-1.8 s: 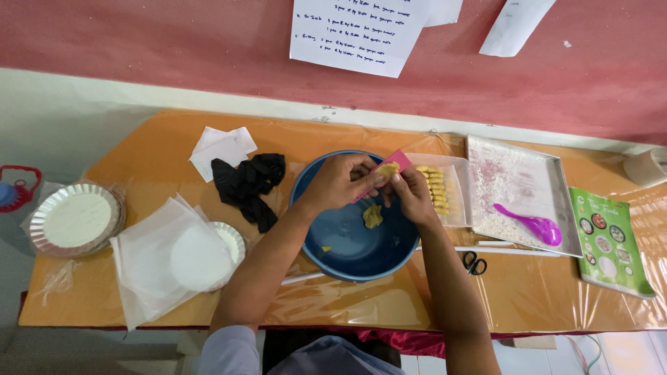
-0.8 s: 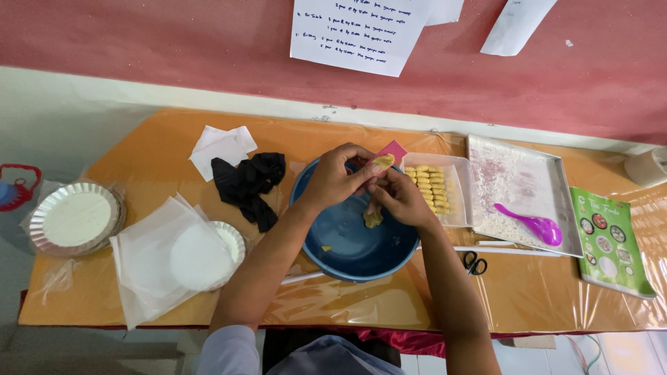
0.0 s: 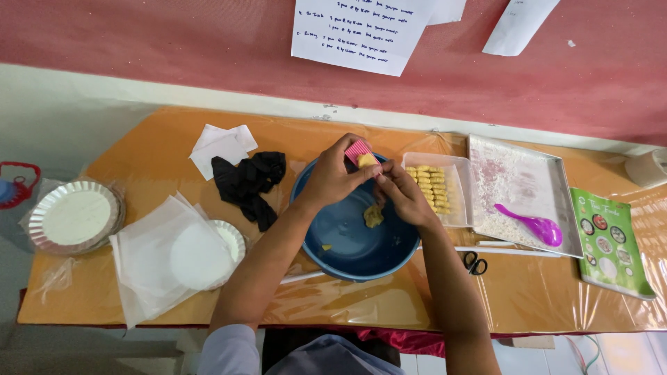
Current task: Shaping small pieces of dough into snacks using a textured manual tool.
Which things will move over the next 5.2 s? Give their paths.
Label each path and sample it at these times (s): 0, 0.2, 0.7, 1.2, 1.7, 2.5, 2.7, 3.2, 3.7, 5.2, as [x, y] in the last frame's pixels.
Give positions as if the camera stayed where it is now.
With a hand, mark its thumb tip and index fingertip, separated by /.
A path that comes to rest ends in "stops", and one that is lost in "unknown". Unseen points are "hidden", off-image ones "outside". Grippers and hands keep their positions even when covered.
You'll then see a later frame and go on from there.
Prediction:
left hand: [378, 170]/[369, 148] [376, 165]/[365, 155] [375, 166]/[367, 162] [376, 162]/[368, 152] [377, 161]/[370, 152] [379, 167]/[366, 145] [375, 163]/[363, 144] [377, 166]/[364, 157] [388, 174]/[375, 155] [383, 169]/[367, 157]
right hand: [381, 177]/[375, 176] [380, 177]/[375, 177] [379, 178]/[372, 190] [381, 175]/[379, 191] [380, 179]/[376, 190] [377, 181]/[371, 190] [377, 181]/[369, 191] [372, 185]/[371, 196] [383, 178]/[376, 196] [380, 180]/[377, 197]

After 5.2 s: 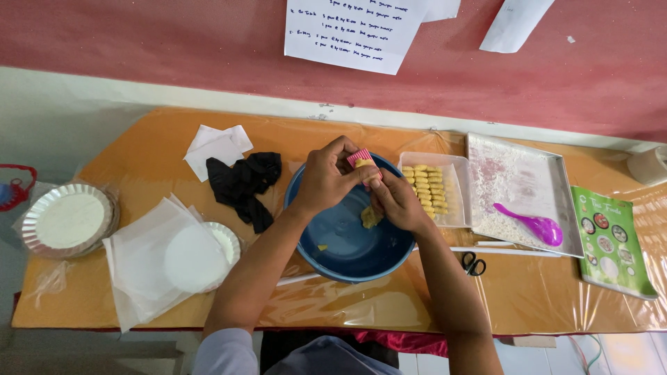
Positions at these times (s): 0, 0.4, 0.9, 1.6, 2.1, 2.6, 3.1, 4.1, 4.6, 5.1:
left hand: [378, 169]/[362, 156] [372, 162]/[359, 159] [374, 164]/[358, 153] [366, 156]/[356, 154] [367, 157]/[363, 150] [366, 160]/[360, 153] [365, 153]/[367, 147] [375, 169]/[367, 152] [367, 165]/[361, 159] [365, 161]/[361, 154]
right hand: [375, 180]/[372, 197] [375, 180]/[371, 198] [373, 180]/[370, 199] [373, 182]/[371, 200] [375, 179]/[371, 196] [375, 180]/[369, 197] [377, 178]/[383, 153] [373, 179]/[368, 189] stops

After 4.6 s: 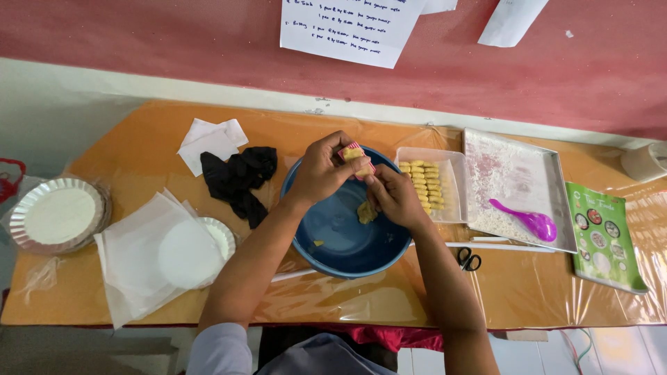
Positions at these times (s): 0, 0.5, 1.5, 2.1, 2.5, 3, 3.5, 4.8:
pink ridged dough paddle: [361, 165] [361, 166] [364, 165] [363, 166] [362, 165] [363, 162] [360, 166] [380, 153]
small piece of yellow dough: [355, 157] [355, 161] [360, 160] [359, 160] [358, 162] [359, 159] [354, 162] [377, 147]
left hand: [365, 160]/[359, 154] [363, 157]/[358, 149] [362, 150]/[354, 148] [361, 149]/[353, 140] [356, 144]/[352, 141] [353, 142]/[354, 138] [347, 143]/[347, 146] [340, 130]/[336, 129]
right hand: [369, 177]/[365, 188] [367, 179]/[364, 190] [373, 175]/[368, 187] [372, 176]/[366, 186] [371, 176]/[366, 185] [372, 173]/[367, 184] [370, 178]/[367, 187] [390, 165]/[382, 174]

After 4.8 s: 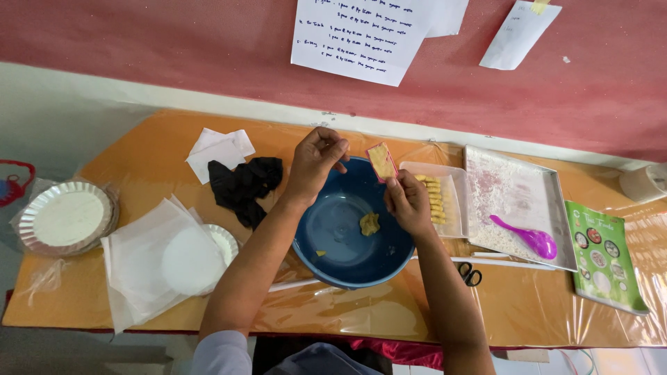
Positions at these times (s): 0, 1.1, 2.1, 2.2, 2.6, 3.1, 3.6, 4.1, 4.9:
pink ridged dough paddle: [385, 167] [372, 173] [372, 173] [371, 171] [366, 164] stops
small piece of yellow dough: [381, 160] [369, 170] [369, 168] [367, 166] [361, 156] [360, 157] stops
left hand: [347, 143]/[343, 142] [367, 162]/[367, 158] [368, 164]/[368, 169] [365, 162]/[364, 166] [361, 156]/[363, 169] [369, 162]/[366, 174] [369, 162]/[367, 175] [370, 164]/[366, 176] [372, 173]/[365, 177]
right hand: [394, 178]/[386, 187] [379, 183]/[375, 193] [382, 185]/[374, 193] [382, 187]/[372, 191] [384, 183]/[377, 204] [383, 185]/[378, 207] stops

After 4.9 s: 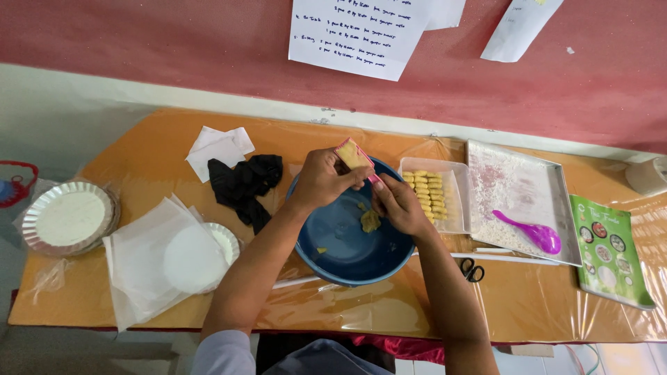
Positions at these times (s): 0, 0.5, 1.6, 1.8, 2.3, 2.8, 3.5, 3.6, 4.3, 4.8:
left hand: [371, 170]/[364, 173] [360, 152]/[358, 141] [353, 149]/[358, 151] [356, 149]/[361, 153] [350, 145]/[359, 149] [355, 151]/[358, 153] [359, 157]/[358, 157] [357, 155]/[360, 149] [354, 152]/[364, 142] [358, 155]/[365, 144]

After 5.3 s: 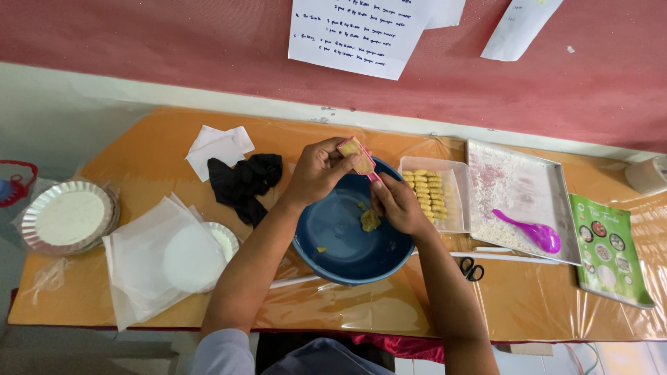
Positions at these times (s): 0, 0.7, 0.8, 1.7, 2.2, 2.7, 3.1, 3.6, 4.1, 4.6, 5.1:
pink ridged dough paddle: [362, 161] [356, 163] [357, 160] [358, 160] [357, 159] [355, 159] [356, 162] [355, 162] [356, 162] [355, 163] [376, 145]
small piece of yellow dough: [355, 156] [349, 156] [348, 151] [351, 152] [348, 150] [348, 151] [345, 148] [344, 146] [345, 149] [340, 145] [369, 125]
left hand: [359, 156]/[365, 146] [359, 152]/[358, 135] [371, 171]/[351, 123] [377, 180]/[323, 106] [367, 168]/[313, 105] [370, 174]/[321, 107] [357, 156]/[317, 108] [359, 158]/[319, 108] [363, 166]/[326, 108] [347, 141]/[317, 108] [372, 164]/[370, 158]
right hand: [376, 180]/[373, 203] [370, 188]/[369, 210] [373, 184]/[371, 209] [373, 183]/[371, 205] [372, 184]/[370, 205] [373, 184]/[370, 207] [371, 185]/[369, 207] [372, 184]/[369, 207] [372, 184]/[369, 207] [372, 185]/[370, 206] [391, 172]/[379, 191]

